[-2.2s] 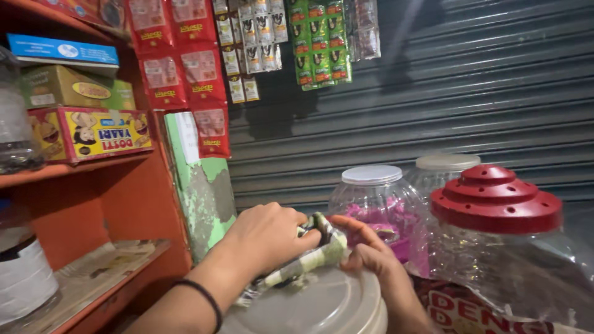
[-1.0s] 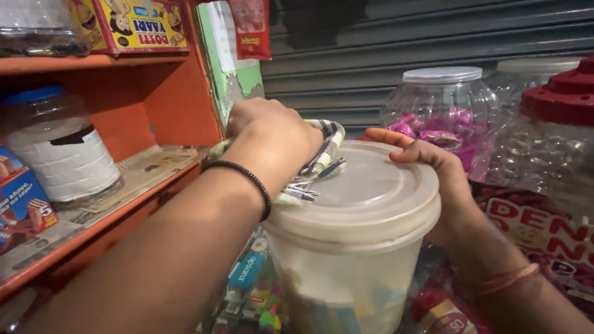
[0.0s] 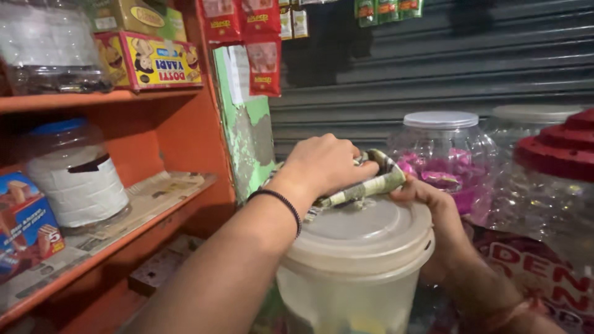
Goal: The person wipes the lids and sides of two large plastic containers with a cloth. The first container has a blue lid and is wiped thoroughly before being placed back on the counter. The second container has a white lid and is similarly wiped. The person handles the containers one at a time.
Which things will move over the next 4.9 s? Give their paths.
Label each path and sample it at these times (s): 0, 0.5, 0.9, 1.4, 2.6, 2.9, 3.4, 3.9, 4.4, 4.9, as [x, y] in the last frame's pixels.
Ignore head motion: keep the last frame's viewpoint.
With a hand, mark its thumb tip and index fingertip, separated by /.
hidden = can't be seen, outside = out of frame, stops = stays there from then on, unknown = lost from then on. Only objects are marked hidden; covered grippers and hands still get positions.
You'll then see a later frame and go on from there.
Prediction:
green and white checked cloth: [362, 184] [308, 190] [377, 186] [334, 180] [340, 184] [311, 200] [330, 183] [358, 213] [359, 210] [371, 211]
translucent plastic tub with white lid: [353, 269] [353, 266] [353, 271] [332, 268] [348, 270] [343, 273] [342, 271] [346, 277] [346, 276] [352, 280]
left hand: [374, 165]/[351, 162] [317, 164]/[286, 167] [396, 172]/[378, 169] [346, 162]/[315, 162] [345, 162]/[318, 166] [304, 182]/[296, 179] [340, 165]/[317, 168] [366, 183]/[347, 187] [363, 184]/[344, 189] [366, 178]/[367, 163]
right hand: [395, 189]/[375, 178] [404, 191]/[385, 168] [404, 207]/[408, 169] [388, 233]/[388, 171] [425, 207]/[391, 203] [421, 210]/[387, 203] [408, 216]/[404, 208] [414, 222]/[409, 206] [412, 222]/[415, 204] [420, 220]/[433, 196]

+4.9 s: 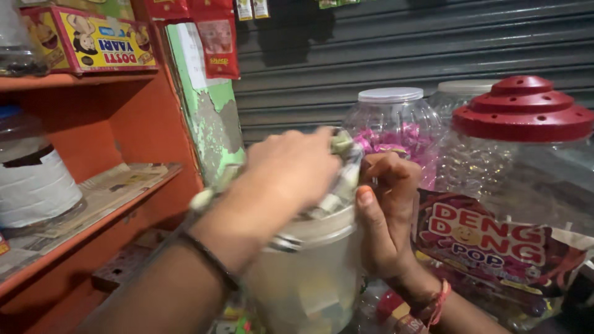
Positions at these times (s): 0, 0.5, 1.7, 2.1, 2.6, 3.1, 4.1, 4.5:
green and white checked cloth: [325, 190] [316, 187] [303, 169] [235, 204] [322, 184] [254, 196] [257, 180] [315, 180]
translucent plastic tub with white lid: [304, 255] [300, 256] [296, 249] [297, 252] [306, 258] [306, 255] [303, 251] [293, 260]
left hand: [317, 159]/[320, 145] [313, 163]/[305, 162] [301, 145]/[305, 137] [239, 176]/[238, 170] [328, 152]/[343, 138] [251, 175]/[246, 169] [290, 159]/[287, 153] [346, 119]/[344, 127]
right hand: [363, 192]/[375, 169] [364, 197]/[369, 174] [345, 212]/[348, 185] [314, 249]/[341, 187] [321, 244]/[377, 178] [324, 244]/[374, 181] [316, 243]/[372, 169] [319, 221]/[348, 142]

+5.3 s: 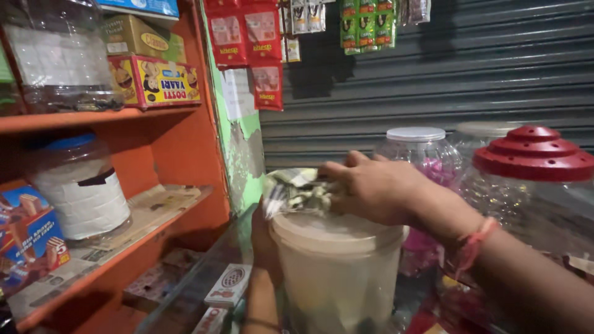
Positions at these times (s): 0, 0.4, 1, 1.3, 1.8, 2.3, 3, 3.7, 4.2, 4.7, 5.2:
green and white checked cloth: [302, 192] [302, 193] [302, 211] [300, 182] [295, 180] [299, 200] [342, 200] [335, 183] [283, 197] [355, 191] [278, 202]
translucent plastic tub with white lid: [339, 264] [347, 266] [345, 270] [347, 269] [344, 266] [346, 265] [339, 265] [341, 268] [350, 269] [346, 267] [342, 266]
left hand: [267, 203]/[281, 182] [292, 215]/[298, 183] [278, 217]/[276, 176] [285, 217]/[282, 176] [287, 218]/[285, 178] [287, 220]/[267, 175] [283, 217]/[253, 177] [281, 217]/[253, 179] [284, 214]/[235, 186] [288, 214]/[245, 182] [281, 216]/[240, 185]
right hand: [325, 211]/[315, 175] [328, 206]/[326, 189] [326, 230]/[299, 222] [319, 199]/[311, 178] [299, 206]/[297, 201] [323, 229]/[306, 209] [389, 216]/[398, 219] [377, 207]/[368, 199] [311, 205]/[291, 207] [386, 203]/[390, 197] [320, 219]/[300, 209]

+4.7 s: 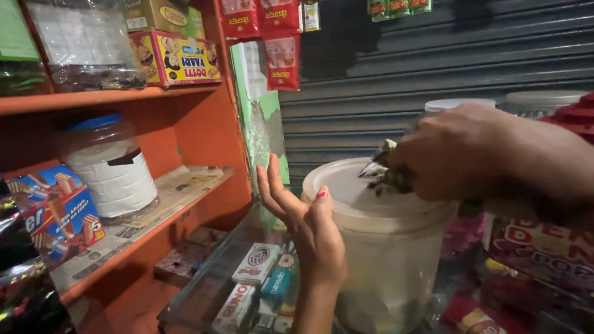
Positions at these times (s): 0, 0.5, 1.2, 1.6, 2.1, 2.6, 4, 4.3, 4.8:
green and white checked cloth: [388, 167] [306, 180] [305, 178] [328, 185] [340, 160] [327, 188] [368, 165] [350, 202] [342, 164]
translucent plastic tub with white lid: [382, 246] [378, 245] [378, 242] [380, 245] [382, 242] [387, 248] [377, 248] [381, 259] [370, 244]
left hand: [319, 191]/[272, 159] [312, 194]/[267, 163] [322, 199]/[276, 161] [319, 200]/[275, 157] [319, 194]/[288, 161] [318, 194]/[294, 158] [314, 200]/[288, 166] [314, 204]/[282, 167] [310, 204]/[279, 171]
right hand: [424, 179]/[427, 173] [351, 197]/[330, 187] [341, 187]/[322, 181] [369, 203]/[351, 191] [363, 180]/[363, 170] [370, 199]/[361, 198] [399, 184]/[389, 176] [388, 226]/[368, 208] [361, 182]/[342, 167]

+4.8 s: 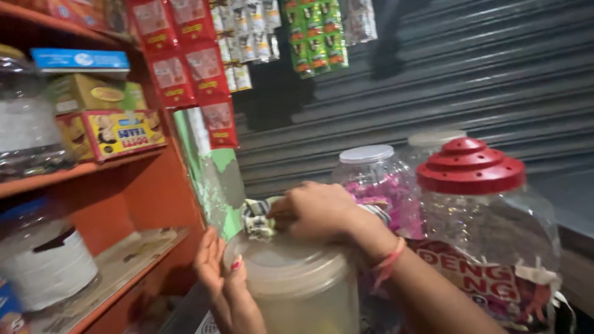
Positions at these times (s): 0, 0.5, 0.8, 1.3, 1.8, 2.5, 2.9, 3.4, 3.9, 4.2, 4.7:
green and white checked cloth: [265, 218] [270, 254] [280, 240] [271, 258] [261, 232] [256, 237] [285, 244] [253, 263] [255, 235] [238, 259] [275, 257]
translucent plastic tub with white lid: [299, 292] [308, 295] [307, 300] [310, 291] [312, 295] [312, 301] [309, 300] [313, 303] [309, 302] stops
left hand: [236, 261]/[207, 231] [231, 268]/[199, 240] [232, 265]/[199, 237] [237, 268]/[194, 241] [236, 268]/[234, 234] [234, 270]/[217, 237] [227, 267]/[196, 242] [234, 261]/[216, 238] [228, 267]/[203, 239] [226, 268]/[205, 238] [226, 270]/[201, 240]
right hand: [282, 234]/[267, 220] [308, 257]/[283, 252] [310, 241]/[287, 235] [305, 259]/[280, 256] [284, 238]/[262, 230] [279, 246]/[259, 237] [311, 238]/[293, 239] [289, 260]/[264, 252] [278, 244]/[263, 233] [276, 261]/[248, 254] [310, 255]/[287, 255]

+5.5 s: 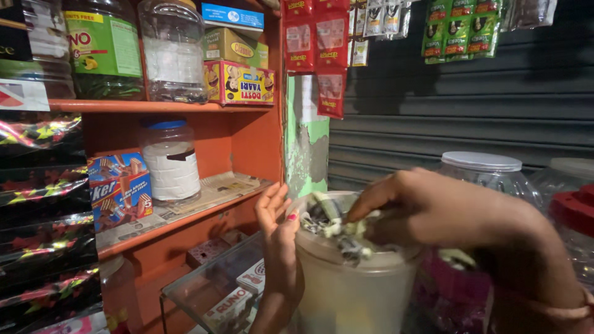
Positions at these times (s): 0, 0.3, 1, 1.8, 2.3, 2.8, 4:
green and white checked cloth: [336, 227] [311, 201] [313, 224] [332, 220] [336, 192] [304, 213] [335, 188]
right hand: [358, 229]/[334, 222] [332, 211]/[317, 196] [342, 225]/[329, 224] [364, 227]/[350, 221] [352, 206]/[348, 190] [323, 225]/[310, 212] [351, 204]/[341, 191]

